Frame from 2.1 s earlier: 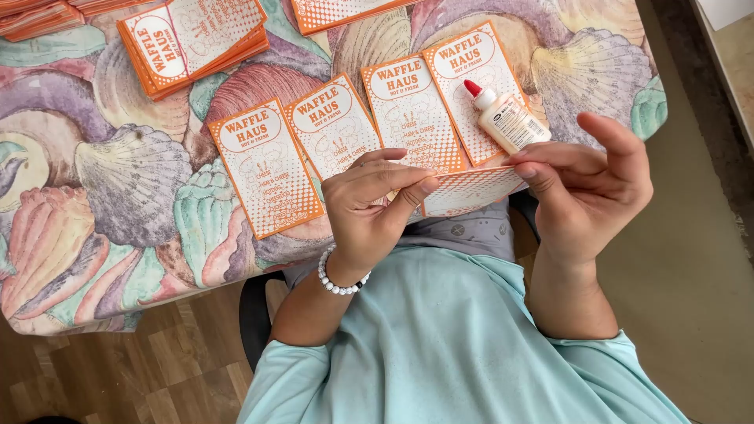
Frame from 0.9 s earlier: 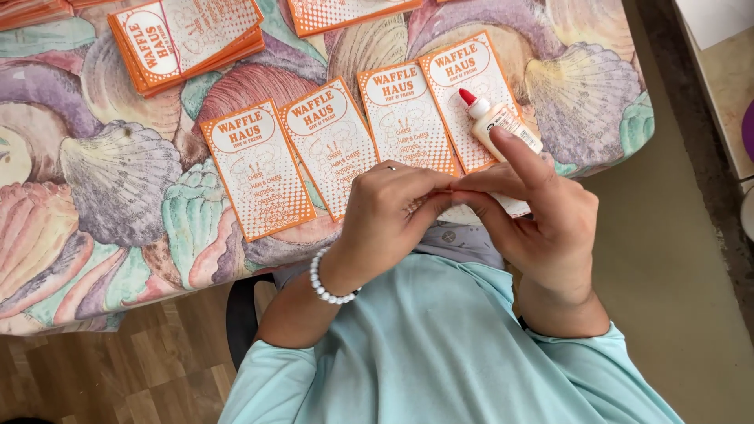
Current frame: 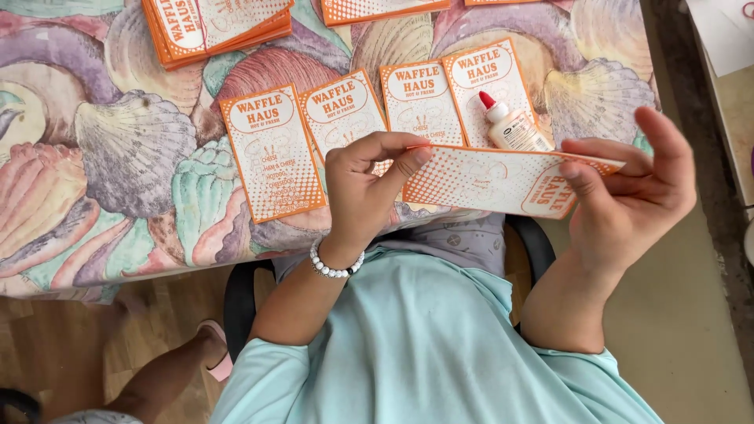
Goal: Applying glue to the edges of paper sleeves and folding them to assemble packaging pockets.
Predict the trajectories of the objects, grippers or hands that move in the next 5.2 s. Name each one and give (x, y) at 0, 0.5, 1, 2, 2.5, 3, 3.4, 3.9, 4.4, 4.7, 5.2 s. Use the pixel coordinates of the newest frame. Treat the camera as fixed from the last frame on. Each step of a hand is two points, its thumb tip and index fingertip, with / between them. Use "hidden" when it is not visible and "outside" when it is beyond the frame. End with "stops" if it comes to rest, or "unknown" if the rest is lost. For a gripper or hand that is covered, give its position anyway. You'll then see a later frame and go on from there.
orange and white Waffle Haus paper sleeve: (501, 181) (497, 182) (506, 174) (430, 156) (432, 149) (405, 150) (398, 155) (367, 147) (489, 190) (527, 188) (592, 79)
left hand: (426, 150)/(423, 145) (418, 157)/(415, 154) (424, 157)/(419, 157) (358, 136)/(356, 138) (351, 138)/(347, 134) (308, 141)/(299, 140) (351, 151)/(349, 151) (270, 151)/(263, 152) (369, 155)/(371, 147) (421, 172)/(434, 179) (453, 159)/(449, 164)
right hand: (561, 157)/(645, 114) (585, 154)/(676, 111) (598, 139)/(699, 84) (713, 68)/(676, 89) (481, 110)/(548, 31) (586, 62)/(668, 5) (383, 176)/(403, 111) (649, 37)/(628, 47) (493, 146)/(455, 73) (573, 125)/(516, 70) (633, 62)/(656, 32)

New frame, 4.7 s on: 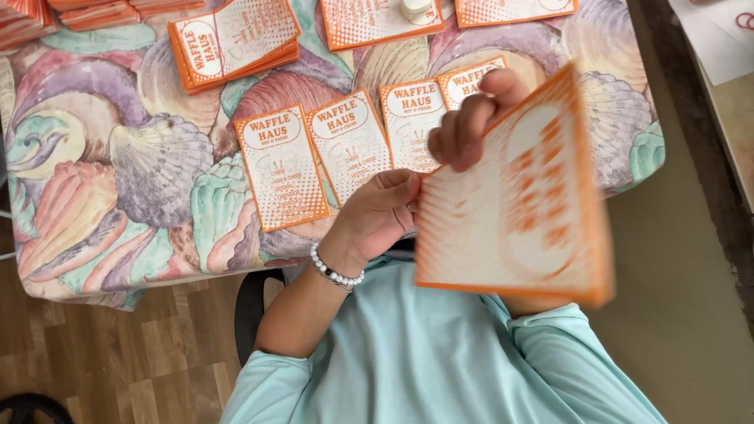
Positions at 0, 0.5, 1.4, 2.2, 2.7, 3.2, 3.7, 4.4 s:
orange and white Waffle Haus paper sleeve: (512, 194) (587, 92) (570, 101) stops
orange and white Waffle Haus paper sleeve: (468, 85) (468, 85) (468, 85) (485, 110) (492, 111) (459, 127) stops
white glue bottle with red tip: (507, 151) (507, 151) (591, 131) (672, 156) (544, 164) (548, 145) (498, 163) (431, 168)
left hand: (414, 182)/(427, 188) (447, 170)/(444, 175) (514, 184)/(511, 172) (494, 164)/(487, 171) (466, 156)/(463, 144) (434, 219)/(426, 178) (414, 231)/(409, 192) (405, 242)/(410, 200)
right hand: (547, 133)/(489, 85) (627, 74)/(647, 45) (620, 140)/(611, 140) (672, 173)/(676, 146) (578, 145)/(530, 150) (587, 123)/(535, 120) (485, 183)/(515, 148) (439, 177)/(456, 164)

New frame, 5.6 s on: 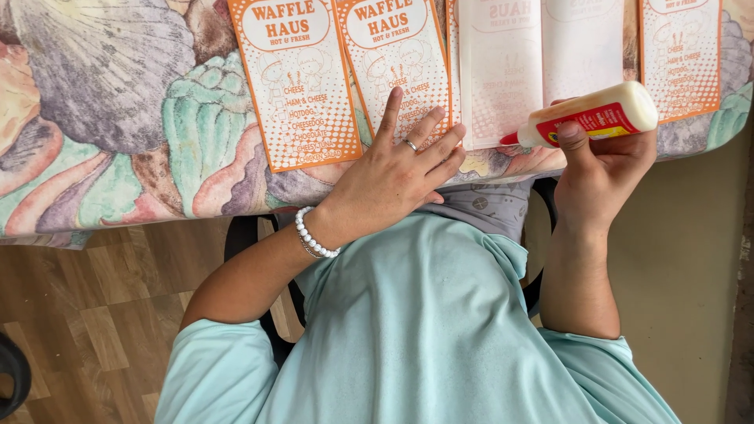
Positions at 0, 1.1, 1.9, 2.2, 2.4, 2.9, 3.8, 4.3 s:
white glue bottle with red tip: (586, 119) (697, 115) (687, 117) (546, 102) (540, 93) (537, 51) outside outside
left hand: (440, 200)/(461, 149) (437, 200)/(459, 148) (439, 197)/(451, 145) (439, 199)/(456, 144) (441, 198)/(456, 143) (437, 166)/(445, 145) (442, 192)/(451, 142) (444, 194)/(450, 142)
right hand: (564, 120)/(606, 91) (688, 106)/(746, 93) (700, 110)/(746, 98) (528, 108)/(562, 82) (524, 100)/(562, 67) (528, 56)/(568, 24) outside outside

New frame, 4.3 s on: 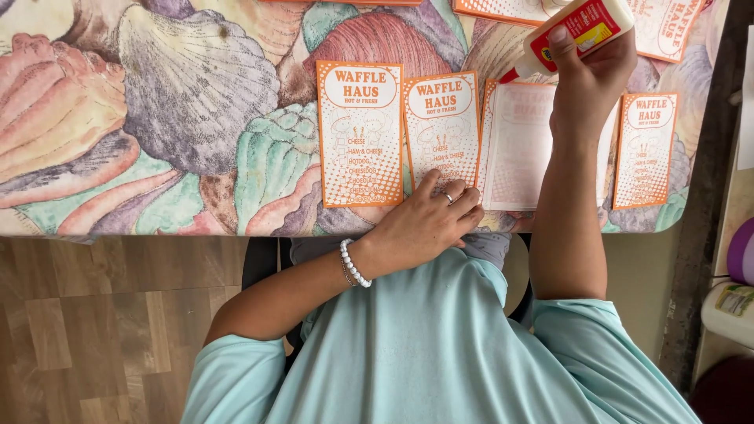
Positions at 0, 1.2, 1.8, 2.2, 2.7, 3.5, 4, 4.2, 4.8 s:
orange and white Waffle Haus paper sleeve: (537, 146) (560, 144) (627, 163) (534, 224) (591, 252) (589, 248) (586, 253) (583, 256) (566, 245)
white glue bottle with red tip: (575, 33) (750, 93) (728, 94) (710, 95) stops
left hand: (461, 245)/(475, 206) (566, 94)/(625, 60) (579, 128)/(666, 38) (527, 213)/(563, 163) (586, 244)/(579, 235) (593, 238)/(596, 230) (617, 259)/(615, 243) (610, 253)/(604, 244) (598, 234)/(592, 230)
right hand: (554, 27)/(582, 17) (750, 104)/outside unknown

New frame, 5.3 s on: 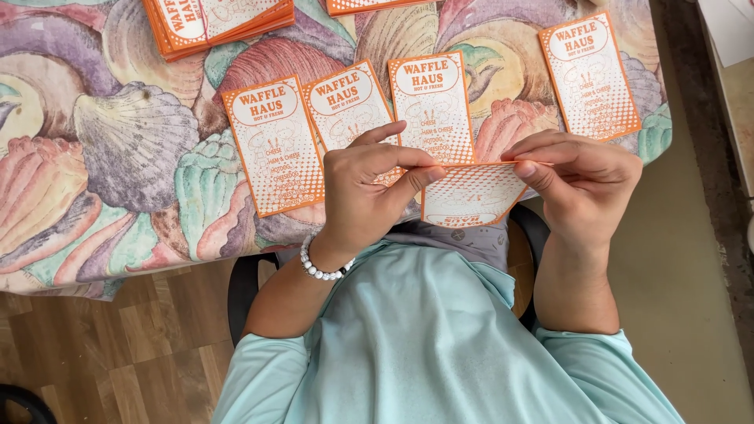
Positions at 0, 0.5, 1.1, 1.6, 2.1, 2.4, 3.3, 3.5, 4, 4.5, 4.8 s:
orange and white Waffle Haus paper sleeve: (474, 193) (470, 194) (482, 190) (460, 186) (461, 147) (464, 163) (472, 164) (475, 168) (475, 165) (435, 161) (443, 169)
left hand: (441, 166)/(434, 162) (437, 174)/(431, 174) (465, 199)/(450, 156) (450, 173)/(437, 134) (389, 146)/(385, 138) (405, 144)/(400, 139) (393, 145)/(393, 145) (394, 146)/(391, 145) (390, 144)/(389, 144) (409, 156)/(415, 150) (392, 151)/(408, 154)
right hand: (513, 163)/(523, 164) (534, 159)/(533, 160) (541, 158)/(537, 158) (495, 143)/(498, 151) (503, 163)/(534, 107) (506, 168)/(557, 101) (549, 150)/(620, 106) (567, 150)/(620, 107) (567, 140)/(630, 104) (434, 159)/(444, 130) (470, 137)/(481, 148)

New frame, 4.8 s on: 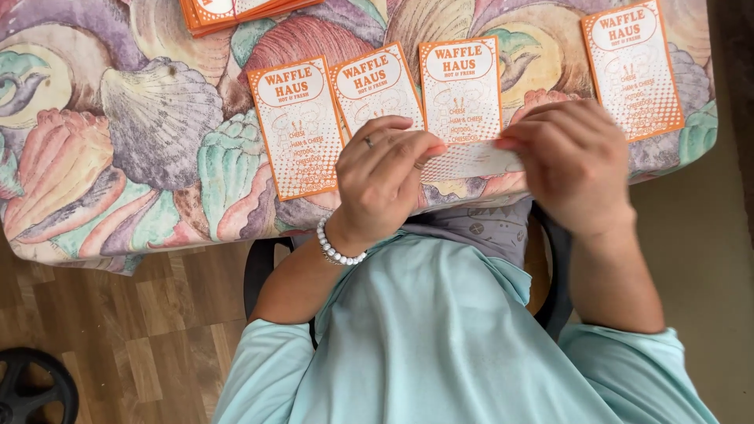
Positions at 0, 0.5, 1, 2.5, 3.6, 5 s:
orange and white Waffle Haus paper sleeve: (471, 160) (471, 154) (448, 150) (468, 141) (445, 138) (627, 60)
left hand: (421, 139)/(437, 143) (363, 130)/(366, 132) (352, 142)/(351, 143) (394, 162)/(400, 147) (331, 122)/(328, 119) (480, 157)/(477, 160)
right hand: (500, 128)/(511, 140) (619, 135)/(670, 44) (537, 117)/(626, 49) (493, 179)/(545, 90) (569, 117)/(585, 25) (641, 62)/(691, 23)

